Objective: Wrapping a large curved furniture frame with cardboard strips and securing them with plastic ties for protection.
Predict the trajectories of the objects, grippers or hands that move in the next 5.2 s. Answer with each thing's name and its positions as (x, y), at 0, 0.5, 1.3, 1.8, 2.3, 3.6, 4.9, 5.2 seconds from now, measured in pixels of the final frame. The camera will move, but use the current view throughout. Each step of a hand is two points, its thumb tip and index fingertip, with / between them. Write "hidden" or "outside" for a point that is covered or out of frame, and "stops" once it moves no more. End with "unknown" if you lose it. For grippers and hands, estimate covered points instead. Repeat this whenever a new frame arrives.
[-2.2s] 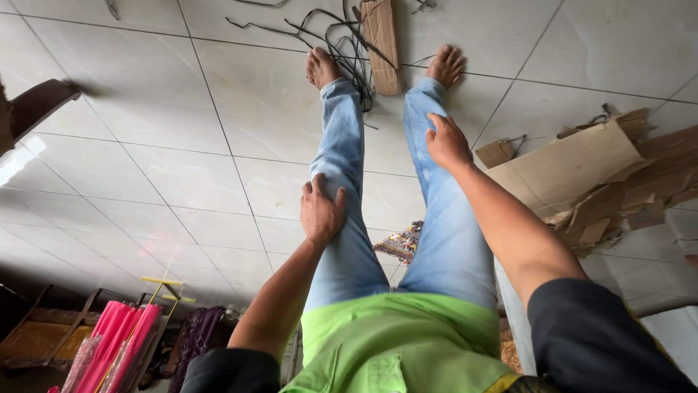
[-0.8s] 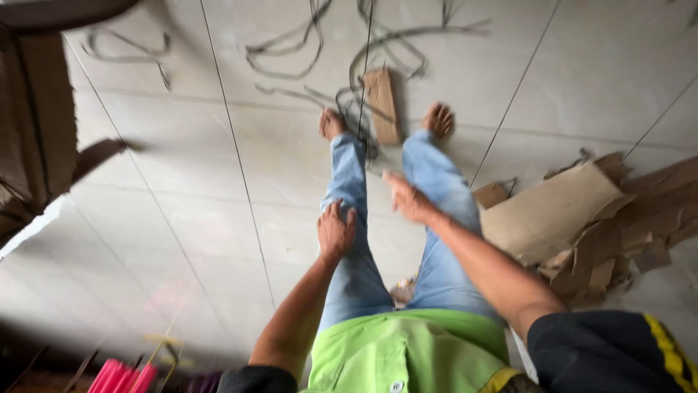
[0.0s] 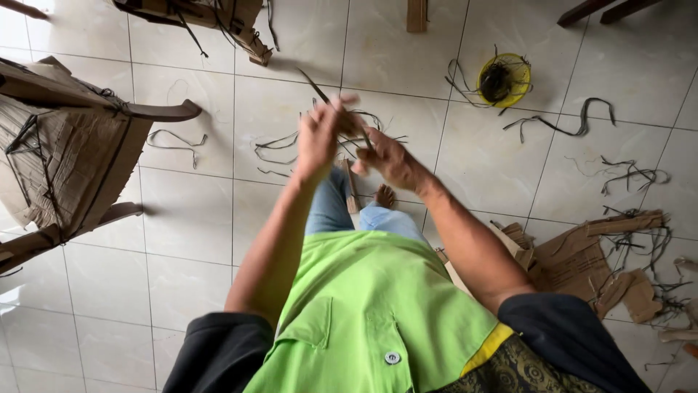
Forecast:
black plastic tie strip: (351, 120) outside outside outside outside outside outside outside
left hand: (335, 100)/(353, 100) outside outside outside outside outside outside outside
right hand: (355, 147)/(352, 125) outside/(473, 1) outside outside outside outside outside outside

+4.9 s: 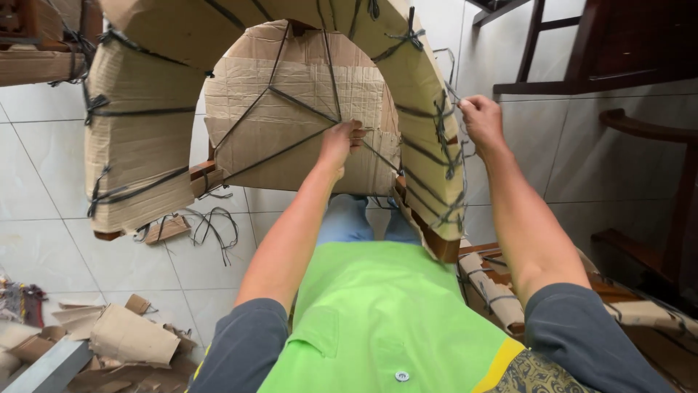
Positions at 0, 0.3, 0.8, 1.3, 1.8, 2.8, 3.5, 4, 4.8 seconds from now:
black plastic tie strip: (453, 98) (381, 88) (373, 90) (375, 96) (452, 84) (433, 90) (441, 86) (434, 88) (430, 90)
left hand: (354, 121)/(361, 125) (376, 102)/(379, 112) (380, 96)/(377, 97) (355, 81)/(363, 86) (397, 85)/(403, 88) (433, 90)/(442, 79) (439, 88)/(442, 91) (434, 89)/(425, 112) (427, 90)/(437, 97)
right hand: (461, 102)/(460, 102) (415, 91)/(415, 92) (405, 94)/(405, 98) (411, 99)/(412, 107) (464, 78)/(462, 92) (442, 88)/(444, 91) (462, 80)/(451, 73) (451, 78)/(447, 82) (453, 81)/(448, 79)

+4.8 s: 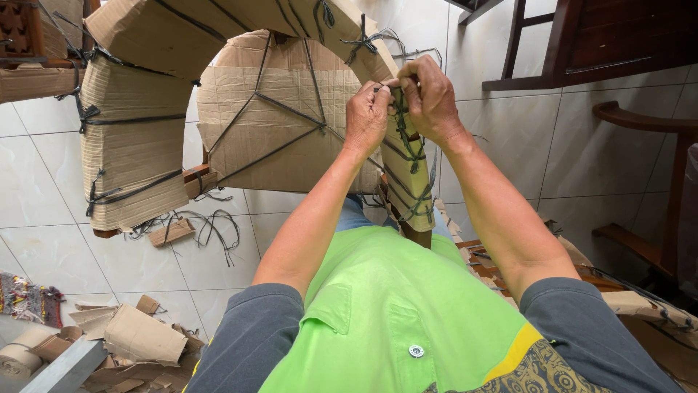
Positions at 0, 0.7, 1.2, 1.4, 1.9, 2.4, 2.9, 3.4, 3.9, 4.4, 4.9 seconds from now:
left hand: (385, 87)/(396, 93) (385, 87)/(400, 90) (385, 88)/(387, 108) (384, 84)/(394, 88) (381, 83)/(383, 97) (380, 84)/(379, 101) (385, 98)/(386, 97) (379, 94)/(379, 93) (389, 99)/(386, 95) (385, 95)/(383, 95) (381, 83)/(379, 92)
right hand: (407, 77)/(402, 76) (409, 75)/(407, 81) (398, 80)/(397, 82) (402, 76)/(404, 83) (410, 82)/(399, 84) (393, 88)/(391, 85) (404, 90)/(393, 88) (405, 87)/(399, 91) (410, 91)/(392, 88) (409, 84)/(394, 88) (401, 83)/(394, 86)

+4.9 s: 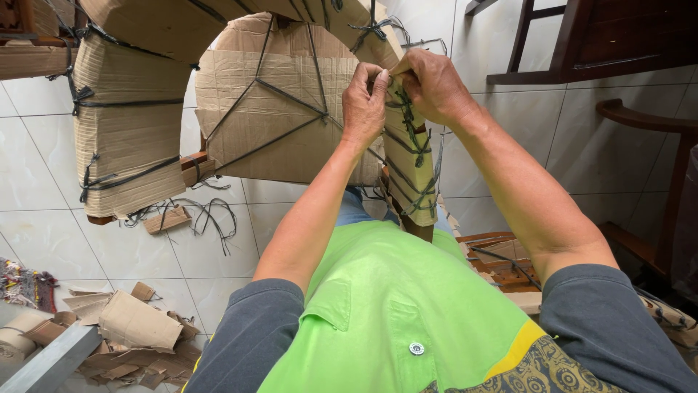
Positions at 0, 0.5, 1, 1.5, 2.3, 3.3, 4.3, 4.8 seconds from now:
left hand: (386, 72)/(384, 82) (379, 75)/(380, 84) (386, 89)/(384, 83) (385, 94)/(386, 93) (390, 88)/(391, 78) (375, 86)/(374, 82) (398, 83)/(399, 81) (384, 72)/(388, 85)

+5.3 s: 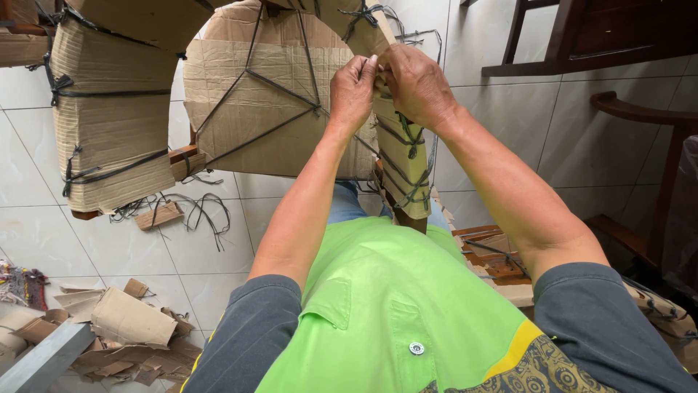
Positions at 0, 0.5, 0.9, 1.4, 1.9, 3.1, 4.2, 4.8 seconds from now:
left hand: (375, 58)/(371, 82) (366, 50)/(363, 50) (378, 86)/(376, 82) (377, 76)/(380, 76) (371, 68)/(373, 79) (379, 87)/(382, 70) (380, 84)/(381, 77) (383, 80)/(383, 74)
right hand: (392, 68)/(385, 65) (387, 77)/(390, 80) (401, 76)/(385, 74) (395, 65)/(387, 71) (393, 64)/(382, 70) (401, 64)/(384, 60) stops

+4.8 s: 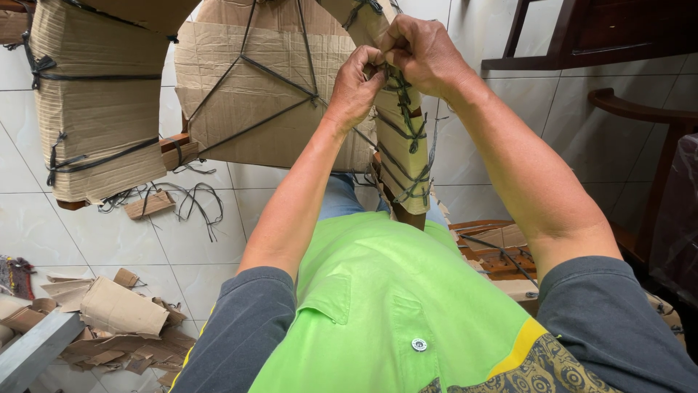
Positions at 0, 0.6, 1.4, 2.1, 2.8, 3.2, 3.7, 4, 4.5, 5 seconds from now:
black plastic tie strip: (385, 62) (389, 60) (376, 63) (368, 65) (382, 68) (390, 53) (395, 53) (392, 55) stops
left hand: (385, 71)/(385, 65) (392, 64)/(389, 64) (379, 56)/(381, 70) (358, 48)/(363, 54) (387, 72)/(387, 74) (387, 58)/(388, 69) (380, 65)/(374, 77) (375, 69)/(375, 76) (313, 179)/(307, 178) (440, 151)/(391, 108)
right hand: (399, 54)/(384, 52) (392, 53)/(387, 50) (390, 68)/(389, 62) (378, 72)/(388, 74) (389, 60)/(395, 64) (404, 40)/(402, 46) (412, 27)/(422, 41) (412, 31)/(416, 46) (429, 92)/(419, 91) (443, 101)/(433, 102)

